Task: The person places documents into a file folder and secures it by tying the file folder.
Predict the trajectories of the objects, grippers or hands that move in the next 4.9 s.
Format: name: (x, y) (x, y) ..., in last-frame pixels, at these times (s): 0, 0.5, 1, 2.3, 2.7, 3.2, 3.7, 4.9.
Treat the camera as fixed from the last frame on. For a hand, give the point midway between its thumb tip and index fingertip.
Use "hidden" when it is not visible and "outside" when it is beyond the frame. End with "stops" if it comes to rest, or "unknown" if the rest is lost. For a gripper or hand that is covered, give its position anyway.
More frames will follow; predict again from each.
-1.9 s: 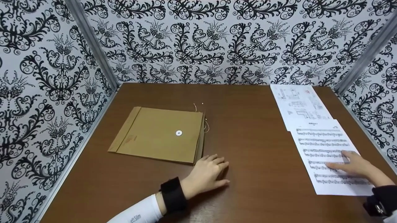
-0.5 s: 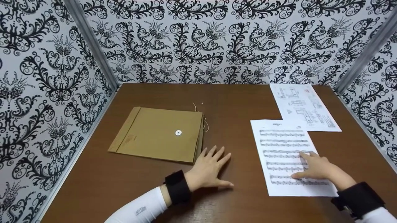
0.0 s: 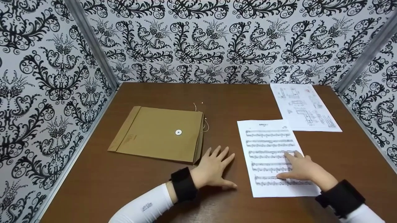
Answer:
white sheet music page: (277, 156) (266, 156) (261, 156) (261, 156) (262, 156) (262, 153) (263, 151) (255, 137)
right hand: (283, 166) (272, 167) (267, 167) (284, 150) (279, 151) (275, 153) (277, 150) (269, 140)

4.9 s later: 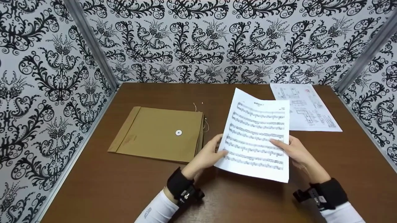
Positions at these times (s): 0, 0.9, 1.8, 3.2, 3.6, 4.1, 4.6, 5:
white sheet music page: (256, 137) (245, 144) (235, 149) (235, 128) (230, 128) (231, 134) (231, 139) (232, 140)
left hand: (229, 145) (215, 143) (204, 145) (211, 131) (205, 129) (203, 132) (203, 135) (204, 135)
right hand: (270, 140) (272, 133) (274, 132) (277, 129) (269, 133) (269, 135) (262, 135) (256, 136)

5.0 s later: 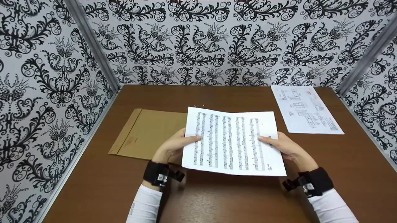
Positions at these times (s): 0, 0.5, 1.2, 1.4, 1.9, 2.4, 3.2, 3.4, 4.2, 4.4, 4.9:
white sheet music page: (233, 142) (234, 135) (239, 134) (240, 135) (241, 138) (243, 139) (243, 139) (242, 139) (240, 139) (239, 139) (242, 141)
left hand: (205, 138) (195, 131) (196, 137) (199, 139) (198, 142) (198, 144) (198, 145) (197, 145) (195, 143) stops
right hand: (257, 139) (258, 134) (262, 130) (263, 130) (265, 131) (266, 132) (265, 133) (265, 133) (266, 134) stops

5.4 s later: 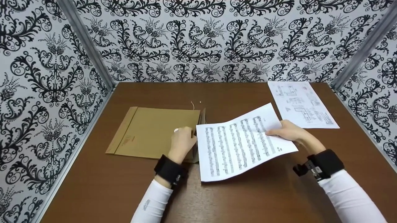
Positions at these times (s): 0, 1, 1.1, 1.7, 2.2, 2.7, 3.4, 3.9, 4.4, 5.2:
white sheet music page: (242, 145) (242, 130) (242, 131) (239, 131) (235, 130) (233, 130) (231, 130) (228, 133) (226, 131) (219, 131)
left hand: (193, 139) (200, 133) (201, 135) (200, 141) (200, 137) (193, 139) stops
right hand: (267, 134) (267, 125) (266, 125) (263, 125) (259, 126) (257, 127) (252, 129) (248, 131) (241, 129) (227, 128)

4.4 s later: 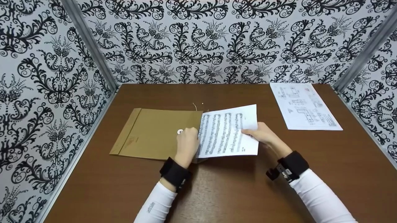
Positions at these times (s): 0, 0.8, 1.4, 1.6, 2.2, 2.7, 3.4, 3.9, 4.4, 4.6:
white sheet music page: (228, 133) (221, 133) (218, 132) (217, 132) (216, 131) (213, 132) (213, 133) (213, 134) (211, 133) (210, 133)
right hand: (243, 131) (229, 130) (223, 129) (221, 129) (218, 129) (213, 130) (217, 130) (224, 134) (221, 134) (219, 134)

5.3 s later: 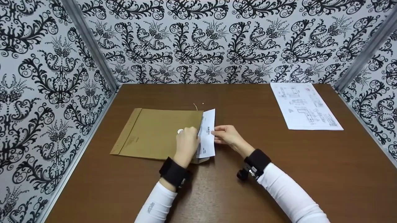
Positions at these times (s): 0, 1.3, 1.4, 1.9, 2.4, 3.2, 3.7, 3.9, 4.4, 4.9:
right hand: (213, 134) (209, 139) (208, 139) (208, 142) (208, 144) (204, 143) (204, 143) (203, 142) (199, 142) (198, 141)

